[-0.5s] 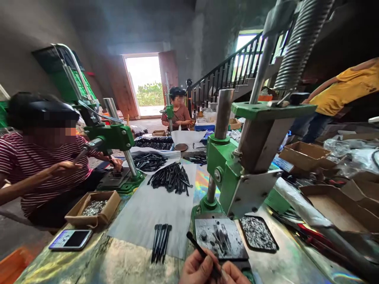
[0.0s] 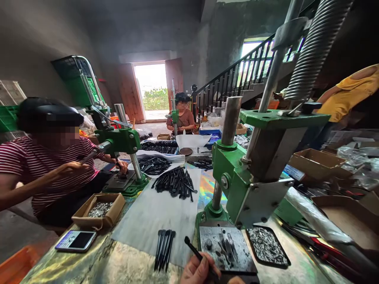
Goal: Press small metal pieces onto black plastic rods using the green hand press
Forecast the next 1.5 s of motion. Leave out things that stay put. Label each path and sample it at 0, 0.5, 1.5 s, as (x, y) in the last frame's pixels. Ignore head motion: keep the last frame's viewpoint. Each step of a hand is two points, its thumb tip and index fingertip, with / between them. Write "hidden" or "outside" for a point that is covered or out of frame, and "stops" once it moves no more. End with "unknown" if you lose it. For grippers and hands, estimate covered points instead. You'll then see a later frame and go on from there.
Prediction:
single black plastic rod: (207, 262) (205, 260) (197, 262)

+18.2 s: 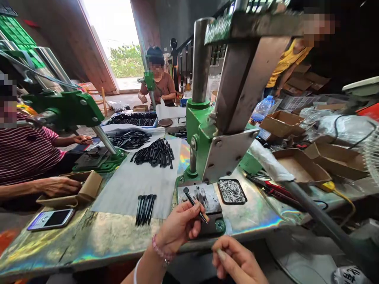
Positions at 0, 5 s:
small bunch of black plastic rods: (145, 209) outside
left hand: (200, 204)/(202, 211) outside
right hand: (217, 248)/(212, 253) (124, 252)/(124, 243)

